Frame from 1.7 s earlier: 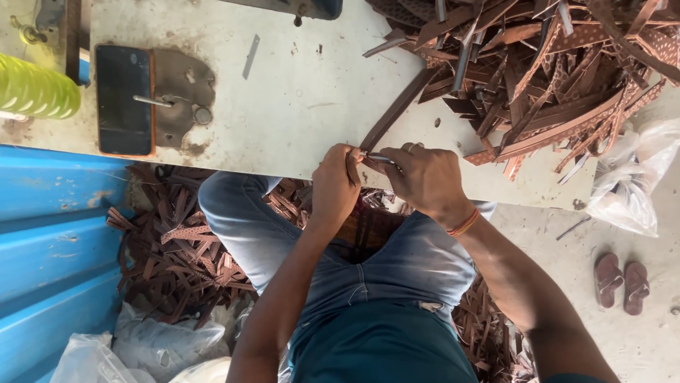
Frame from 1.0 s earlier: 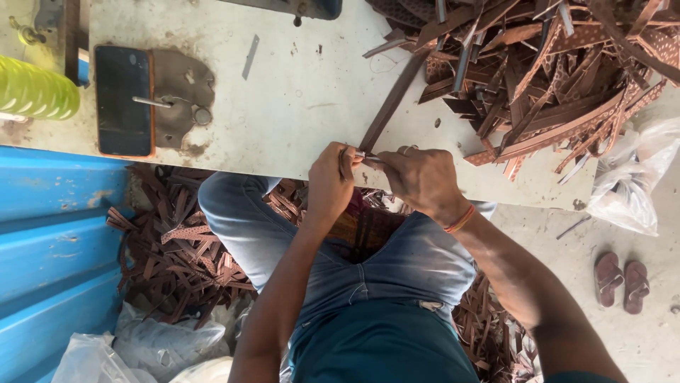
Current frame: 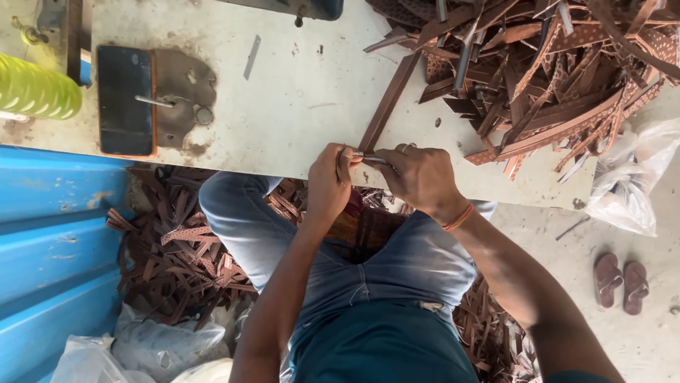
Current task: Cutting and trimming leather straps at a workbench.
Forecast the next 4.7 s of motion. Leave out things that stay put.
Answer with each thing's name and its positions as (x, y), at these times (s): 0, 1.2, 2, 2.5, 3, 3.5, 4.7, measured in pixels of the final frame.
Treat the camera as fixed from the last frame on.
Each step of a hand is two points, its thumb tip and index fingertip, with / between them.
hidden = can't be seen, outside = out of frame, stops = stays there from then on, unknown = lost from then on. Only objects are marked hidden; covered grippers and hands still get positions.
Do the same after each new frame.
brown V-shaped leather strap: (377, 126) (375, 131) (373, 130) (365, 130) (363, 130) (366, 129) (374, 137)

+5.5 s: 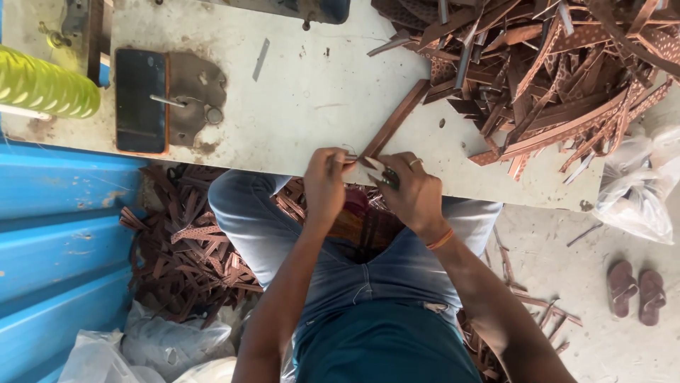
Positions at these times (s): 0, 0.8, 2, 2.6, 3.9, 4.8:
metal thread snips: (382, 173) (457, 153) (449, 163) (401, 167) hidden (369, 156)
brown V-shaped leather strap: hidden hidden hidden (278, 144) (293, 163) (272, 221)
spotted tan leather strap: hidden hidden (494, 107) (480, 96) stops
left hand: (330, 151)/(335, 155) (332, 201)/(335, 205) (361, 125)/(357, 110) (280, 138)/(294, 135) (270, 162)/(278, 157) (228, 218)/(241, 210)
right hand: (375, 177)/(385, 158) (474, 147)/(454, 129) (428, 152)/(436, 145) (386, 159)/(390, 150) unknown

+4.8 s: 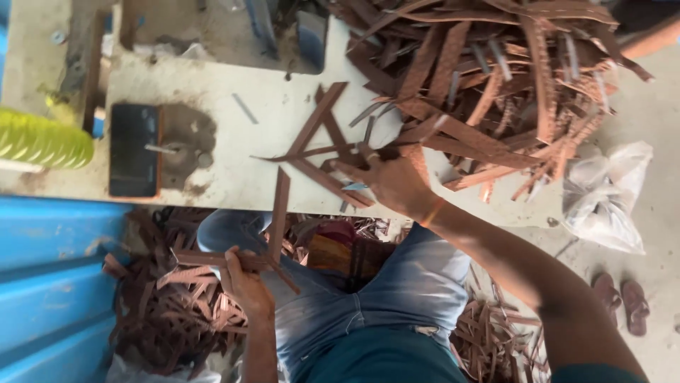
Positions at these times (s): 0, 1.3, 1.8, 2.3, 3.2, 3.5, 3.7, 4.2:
metal thread snips: (356, 185) (529, 133) (375, 176) (550, 85) (400, 200) (401, 209) (398, 210) (403, 181)
brown V-shaped leather strap: (268, 255) (290, 238) (297, 243) (304, 233) (335, 170) (338, 190) (328, 190) (314, 188)
brown Y-shaped leather strap: (303, 154) (303, 154) (326, 138) (536, 64) (510, 84) stops
spotted tan leather strap: (452, 126) (542, 86) (557, 107) stops
left hand: (225, 256)/(237, 247) (265, 234)/(266, 225) (275, 238)/(279, 232) (281, 222)/(272, 213) (324, 189)/(315, 185) (320, 197)/(327, 181) (320, 196)/(311, 175) (312, 208)/(299, 189)
right hand: (373, 164)/(332, 156) (503, 122)/(505, 103) (366, 177)/(368, 166) (536, 87)/(537, 76) (391, 194)/(391, 184) (387, 205)/(386, 192) (390, 208)/(387, 193) (391, 176)/(390, 167)

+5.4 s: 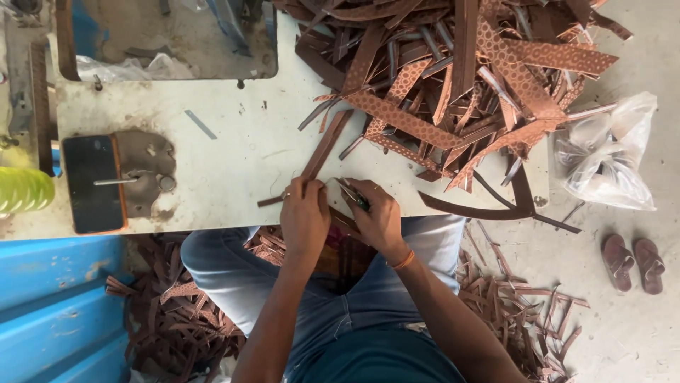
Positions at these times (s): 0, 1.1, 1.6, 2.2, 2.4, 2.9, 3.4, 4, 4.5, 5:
metal thread snips: (355, 196) (344, 210) (325, 203) (311, 199) (313, 201) (335, 219) (333, 223) (325, 218) stops
brown V-shaped leather strap: (314, 170) (303, 187) (305, 180) (306, 182) (307, 182) (311, 186) stops
left hand: (324, 192)/(318, 187) (300, 195)/(298, 197) (302, 196)/(300, 197) (301, 200)/(299, 199) (297, 198)/(299, 198) (302, 198)/(302, 198) (303, 195)/(302, 195) (303, 198)/(302, 197) (304, 202)/(303, 197) (304, 208)/(303, 198)
right hand: (349, 199)/(347, 179) (330, 209)/(333, 185) (320, 207)/(322, 195) (319, 204)/(318, 195) (320, 205)/(318, 195) (332, 210)/(336, 219) (334, 207)/(326, 237) (324, 203)/(324, 231) stops

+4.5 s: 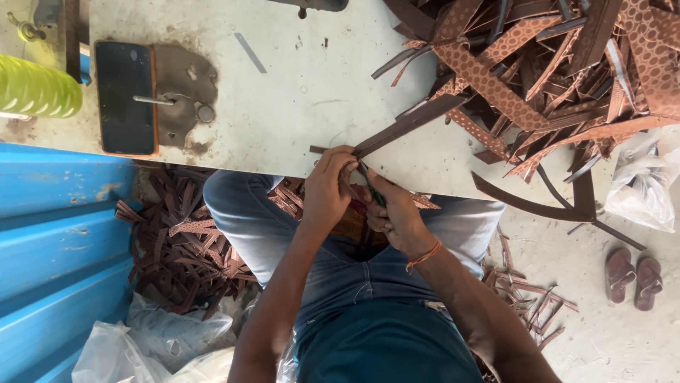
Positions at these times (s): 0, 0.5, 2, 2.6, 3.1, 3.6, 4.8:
metal thread snips: (373, 188) (374, 187) (380, 161) (381, 161) (377, 157) (380, 161) (380, 172)
left hand: (352, 165)/(352, 159) (349, 170)/(352, 159) (359, 152)/(354, 150) (355, 150)/(351, 148) (357, 151)/(355, 150) (357, 154)/(349, 149) (347, 150)/(344, 152)
right hand: (373, 170)/(372, 199) (376, 169)/(370, 197) (375, 166)/(403, 173) (379, 167)/(402, 175) (372, 163)/(399, 170) (376, 165)/(396, 170) (379, 178)/(399, 182)

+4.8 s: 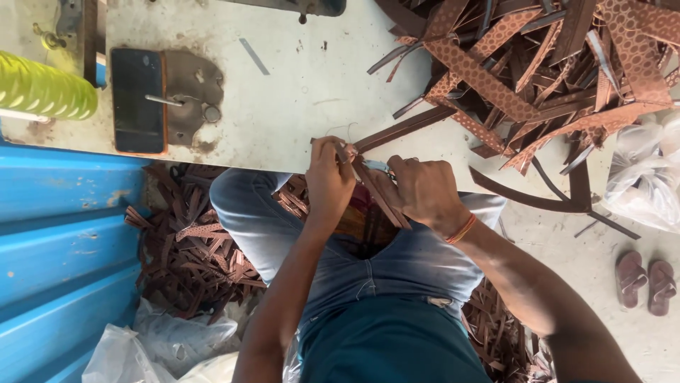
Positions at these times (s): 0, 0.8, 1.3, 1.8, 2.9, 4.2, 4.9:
metal thread snips: (379, 167) (375, 158) (374, 157) (380, 155) (367, 150) (376, 157) (457, 196)
brown V-shaped leather strap: (363, 147) (362, 146) (361, 146) (361, 143) (359, 139) (363, 141) (356, 159)
left hand: (347, 146)/(343, 148) (342, 142)/(344, 149) (342, 144)/(345, 150) (337, 140)/(337, 147) (329, 130)/(331, 141) (260, 233)/(273, 230) (346, 161)/(338, 152)
right hand: (378, 173)/(398, 177) (370, 164)/(395, 174) (369, 161)/(393, 168) (373, 155)/(400, 167) (360, 158)/(383, 165) (365, 160)/(383, 160) (441, 193)/(447, 198)

